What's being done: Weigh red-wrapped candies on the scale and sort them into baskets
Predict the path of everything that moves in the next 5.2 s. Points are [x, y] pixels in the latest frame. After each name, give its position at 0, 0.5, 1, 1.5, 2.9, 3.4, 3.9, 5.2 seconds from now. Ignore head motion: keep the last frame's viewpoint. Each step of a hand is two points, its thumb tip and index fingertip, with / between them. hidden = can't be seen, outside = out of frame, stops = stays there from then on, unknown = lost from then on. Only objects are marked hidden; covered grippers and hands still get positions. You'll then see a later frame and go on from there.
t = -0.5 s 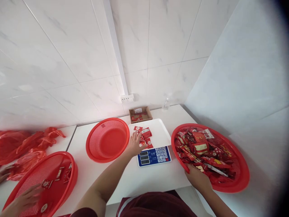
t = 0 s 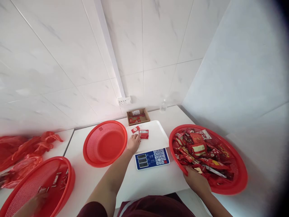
handful of small red candies: [135, 140] [111, 143] [105, 147] stops
red candy box with small packet: [143, 133] [143, 133] [145, 134] [116, 136] [112, 144] stops
white packet with red characters: hidden hidden hidden hidden hidden [195, 147] [186, 156] [147, 140]
long pink patterned packet: hidden hidden hidden hidden hidden [200, 162] [208, 179] [141, 145]
left hand: [140, 140]/[142, 135] [126, 135]/[122, 129] [148, 138]/[144, 130] [125, 142]/[118, 134] [153, 178]/[154, 171] [160, 176]/[162, 170] [181, 165]/[178, 156] [144, 144]/[142, 144]
right hand: [186, 172]/[182, 169] [186, 172]/[182, 168] [187, 172]/[182, 168] [187, 172]/[183, 168] [186, 159]/[182, 152] [198, 150]/[197, 148] [190, 153]/[187, 151] [189, 162]/[186, 160]

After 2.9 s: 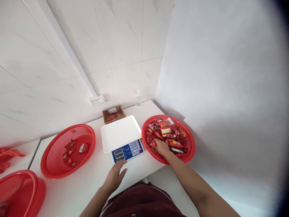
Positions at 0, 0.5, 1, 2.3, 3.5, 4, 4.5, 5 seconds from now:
white packet with red characters: hidden [158, 134] [147, 142] [117, 135] stops
long pink patterned packet: hidden [162, 145] [160, 156] [110, 141] [107, 133] stops
left hand: [125, 169]/[127, 163] [131, 166]/[133, 160] [144, 151]/[145, 145] [116, 140]/[114, 141] [121, 150]/[119, 146] [121, 153]/[119, 150] [123, 152]/[122, 150] [124, 155]/[123, 153]
right hand: [155, 146]/[153, 141] [161, 136]/[161, 135] [152, 140]/[151, 139] [155, 148]/[154, 146] [151, 143]/[148, 137] [154, 147]/[152, 146] [159, 143]/[157, 137] [158, 148]/[154, 149]

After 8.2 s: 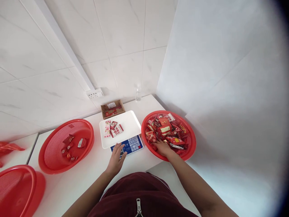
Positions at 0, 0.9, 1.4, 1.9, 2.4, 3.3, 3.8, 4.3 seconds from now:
small orange-red candy: hidden hidden hidden hidden hidden hidden [158, 139] [129, 145]
left hand: [124, 152]/[124, 145] [126, 152]/[127, 146] [126, 153]/[126, 146] [127, 153]/[128, 146] [126, 153]/[127, 146] [126, 154]/[127, 147] [129, 155]/[130, 149] [131, 144]/[130, 145]
right hand: [158, 150]/[151, 144] [161, 137]/[158, 133] [158, 151]/[158, 151] [154, 151]/[154, 149] [155, 137]/[156, 136] [157, 143]/[154, 135] [157, 139]/[158, 138] [136, 143]/[137, 146]

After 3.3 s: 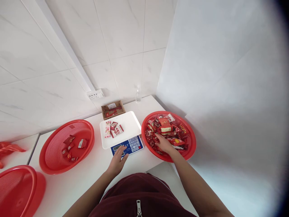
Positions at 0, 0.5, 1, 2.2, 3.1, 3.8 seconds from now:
small orange-red candy: hidden [158, 139] [131, 145] [112, 139] stops
left hand: [127, 154]/[127, 148] [130, 155]/[130, 149] [131, 144]/[130, 145] [115, 141]/[113, 139] [124, 147]/[124, 146] [127, 150]/[127, 149]
right hand: [157, 144]/[154, 136] [157, 139]/[158, 139] [136, 143]/[137, 146] [153, 141]/[152, 133] [162, 137]/[161, 136] [161, 136]/[162, 135]

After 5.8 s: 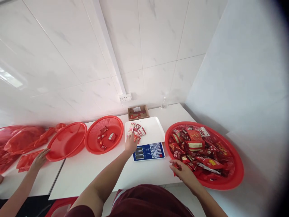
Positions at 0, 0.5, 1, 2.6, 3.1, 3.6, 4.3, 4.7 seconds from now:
red plastic basket: [67, 141] [67, 141] [67, 141] hidden hidden [103, 135] stops
white packet with red characters: [140, 132] [140, 132] [140, 132] [140, 132] [140, 132] [140, 132] [140, 132] [133, 130]
long pink patterned packet: [131, 128] [131, 128] [131, 128] [131, 128] [131, 128] [131, 128] [135, 125] [126, 122]
left hand: [139, 138]/[136, 132] [138, 135]/[135, 128] [124, 164]/[127, 163] unknown
right hand: [170, 165]/[169, 162] [160, 170]/[161, 170] [140, 167]/[142, 167] [168, 157]/[172, 153] stops

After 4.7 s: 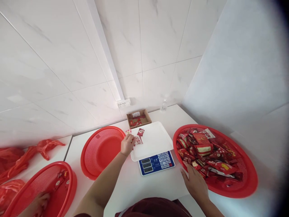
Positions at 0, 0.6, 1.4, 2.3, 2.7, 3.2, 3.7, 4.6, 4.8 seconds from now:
white packet with red characters: [138, 140] [112, 158] stops
long pink patterned packet: [129, 133] [112, 142] stops
small red and white packet: [141, 132] [141, 132] [123, 138] [119, 147] stops
handful of red wrapped candies: hidden hidden hidden hidden [198, 157] [200, 151] [140, 144] [141, 143] [141, 140]
red snack packet: hidden hidden hidden hidden hidden [201, 138] [155, 138] [167, 157] [178, 164]
left hand: [134, 138]/[135, 139] [141, 147]/[139, 136] [126, 139]/[129, 134] [143, 158]/[141, 150] [137, 160]/[136, 153] [138, 162]/[138, 156] [135, 163]/[135, 157] [150, 148]/[145, 136] [146, 144]/[146, 138]
right hand: [182, 169]/[184, 163] [182, 169]/[183, 163] [208, 163]/[214, 156] [188, 165]/[192, 156] [195, 160]/[196, 151] [197, 142]/[201, 139] [150, 137]/[153, 136] [162, 149]/[163, 149] [173, 154]/[174, 155]

